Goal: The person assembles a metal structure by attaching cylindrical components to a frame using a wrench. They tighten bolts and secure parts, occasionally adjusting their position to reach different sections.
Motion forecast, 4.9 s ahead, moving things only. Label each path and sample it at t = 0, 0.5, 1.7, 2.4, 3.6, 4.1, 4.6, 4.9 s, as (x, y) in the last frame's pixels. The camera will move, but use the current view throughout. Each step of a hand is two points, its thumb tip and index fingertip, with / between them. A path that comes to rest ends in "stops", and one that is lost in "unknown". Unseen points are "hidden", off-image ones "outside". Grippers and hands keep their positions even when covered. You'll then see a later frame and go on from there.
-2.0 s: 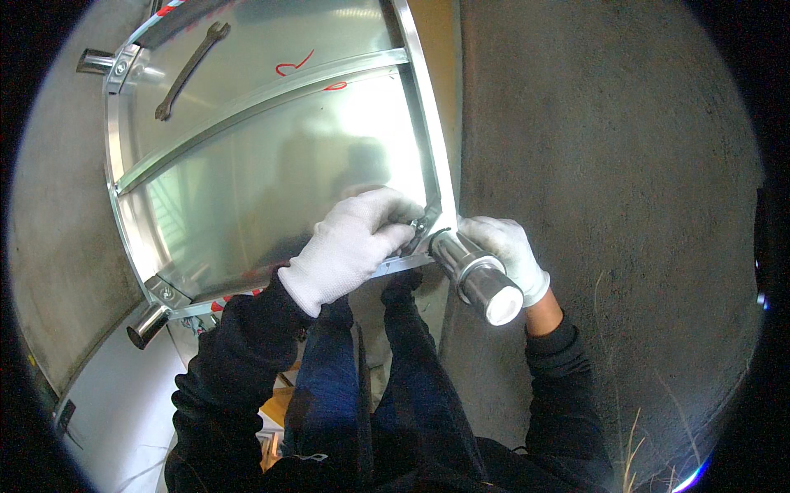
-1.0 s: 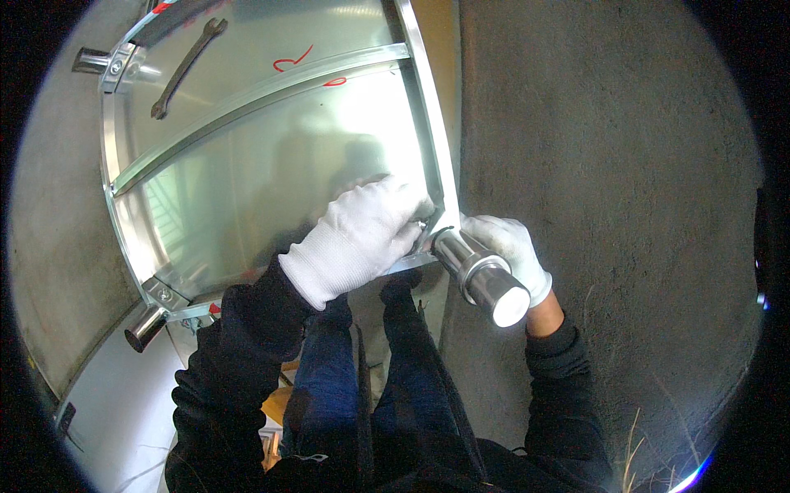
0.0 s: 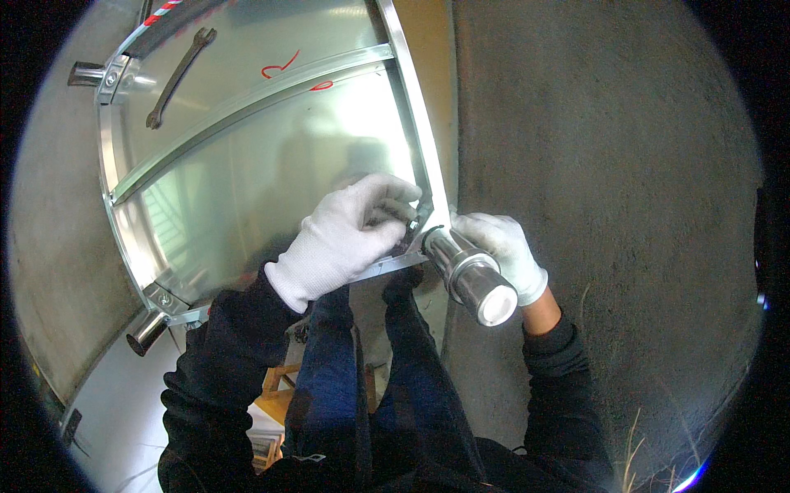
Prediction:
small metal hex key: hidden hidden hidden hidden hidden (448, 270) (458, 197) (469, 212)
left hand: (401, 229)/(411, 198) (410, 215)/(413, 201) (411, 222)/(407, 213) (412, 230)/(408, 216) (361, 234)/(377, 213) (360, 242)/(375, 211) (365, 241)/(363, 199) (359, 220)/(366, 188)
right hand: (453, 258)/(448, 223) (454, 257)/(446, 222) (453, 257)/(444, 220) (457, 259)/(445, 221) (450, 239)/(442, 219) (462, 258)/(454, 247) (456, 204)/(455, 195) (462, 217)/(465, 205)

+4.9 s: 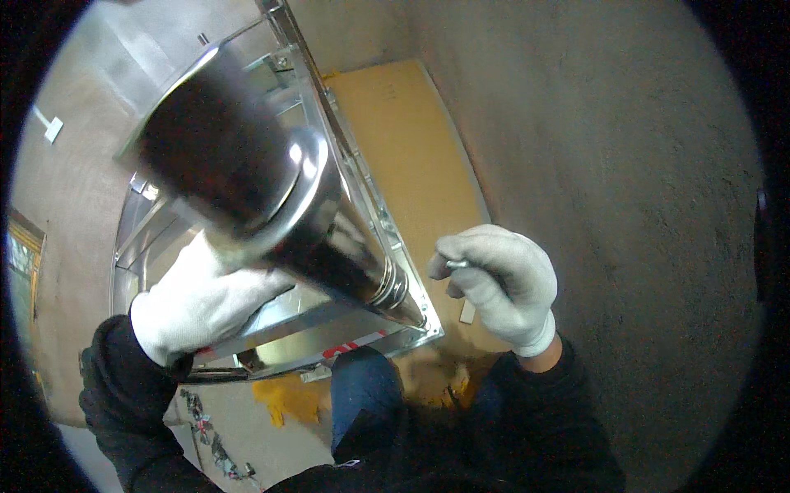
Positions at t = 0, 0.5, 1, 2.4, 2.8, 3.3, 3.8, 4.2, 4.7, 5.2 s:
small metal hex key: (456, 264) (418, 264) (418, 270) (412, 262) (400, 256) (406, 298) (407, 268) (441, 203) (394, 249) (408, 303)
left hand: (288, 291)/(302, 253) (309, 243)/(314, 237) (319, 245)/(328, 234) (316, 239)/(321, 232) stops
right hand: (449, 279)/(441, 250) (419, 279)/(409, 252) (431, 270)/(416, 256) (424, 269)/(419, 245) (425, 258)/(409, 243) (425, 266)/(386, 276) (419, 278)/(410, 251) (424, 260)/(410, 242) (432, 253)/(415, 238) (404, 265)/(385, 273)

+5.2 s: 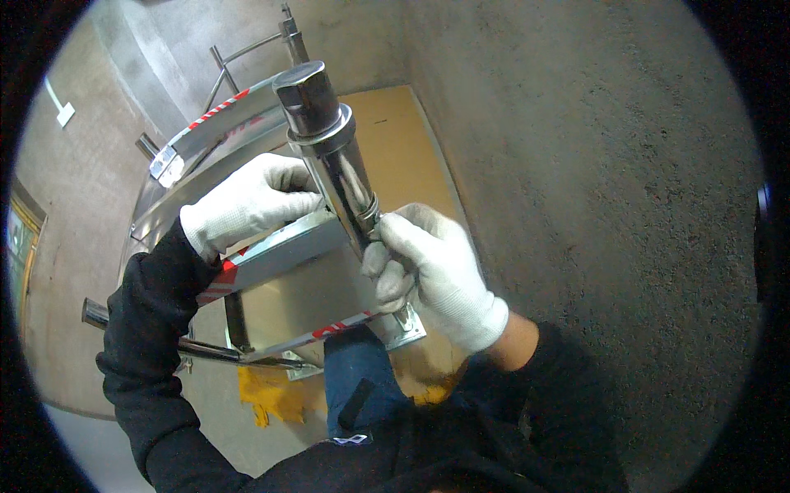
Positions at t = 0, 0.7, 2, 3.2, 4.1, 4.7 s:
small metal hex key: (388, 248) (384, 252) (374, 251) (388, 218) (383, 219) (402, 254)
right hand: (385, 215)/(372, 227) (393, 216)/(374, 233) (389, 216)/(363, 228) (405, 224)/(390, 204) (385, 234)/(383, 227) (406, 264)/(392, 252)

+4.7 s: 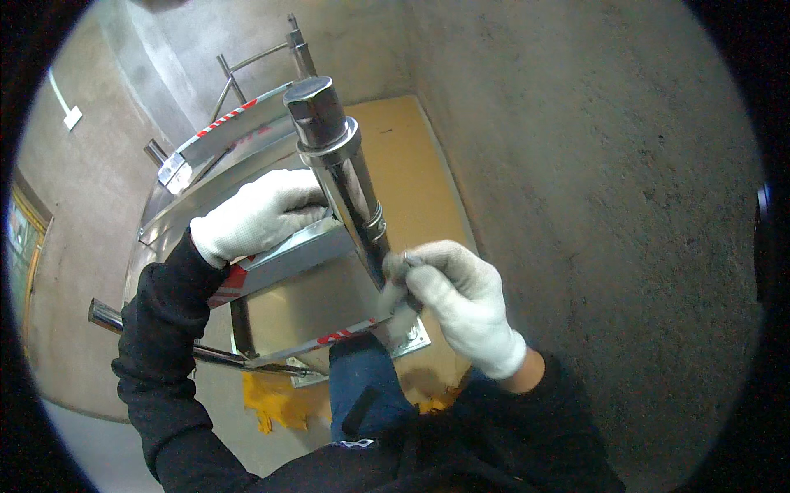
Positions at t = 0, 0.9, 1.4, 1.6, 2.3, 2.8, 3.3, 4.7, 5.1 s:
small metal hex key: (410, 260) (391, 227) (387, 227) (389, 227) (389, 258) (400, 238) (398, 230) (377, 267) (416, 249)
right hand: (413, 269)/(400, 259) (411, 231)/(399, 217) (414, 230)/(401, 211) (411, 231)/(402, 214) (400, 229)/(366, 243) (404, 247)/(401, 227) (411, 237)/(403, 219) (396, 226)/(374, 238) (416, 257)/(413, 240)

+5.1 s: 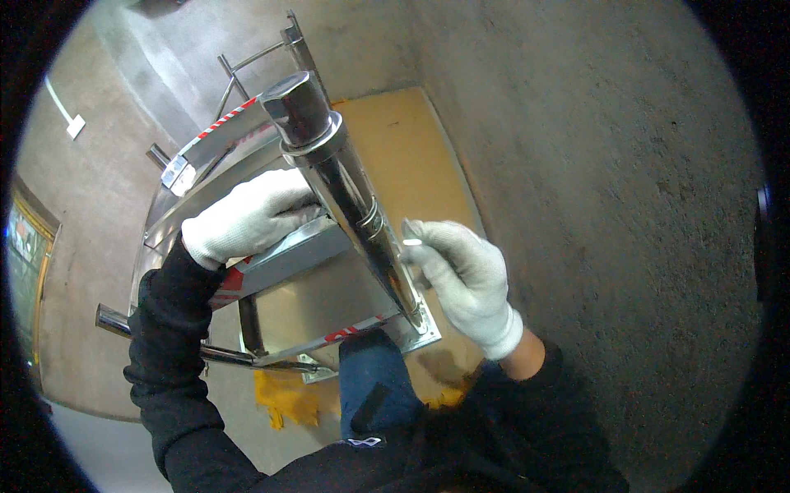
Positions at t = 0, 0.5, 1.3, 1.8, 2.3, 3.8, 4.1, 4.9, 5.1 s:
small metal hex key: (412, 243) (386, 225) (363, 260) (390, 236) (384, 224) hidden hidden hidden hidden
left hand: (315, 217)/(331, 198) (318, 218)/(334, 198) (316, 217)/(338, 196) (318, 217)/(334, 200) (319, 217)/(336, 197) (233, 195)/(238, 176) (364, 337)/(358, 318) (387, 322)/(380, 308) (389, 321)/(382, 309)
right hand: (413, 252)/(409, 234) (399, 228)/(391, 210) (387, 211)/(361, 224) (399, 245)/(393, 223) (400, 235)/(391, 216) (461, 263)/(456, 262) (431, 325)/(426, 320) (408, 321)/(408, 316) (408, 320)/(409, 314)

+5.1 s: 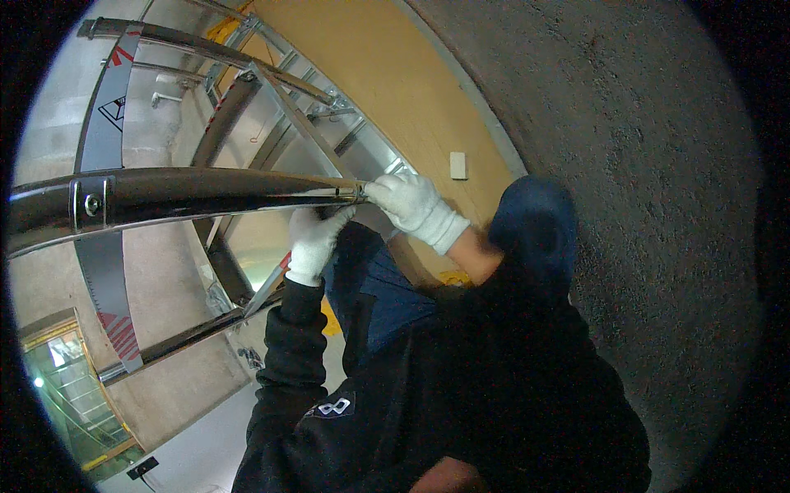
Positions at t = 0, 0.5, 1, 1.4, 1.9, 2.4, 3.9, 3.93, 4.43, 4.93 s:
right hand: (372, 201)/(372, 192) (371, 186)/(362, 192) (382, 192)/(379, 193) (381, 198)/(377, 187) (382, 192)/(377, 183) (374, 185)/(366, 190) (393, 197)/(380, 188) (393, 197)/(380, 188) (390, 193)/(378, 184) (383, 194)/(381, 187)

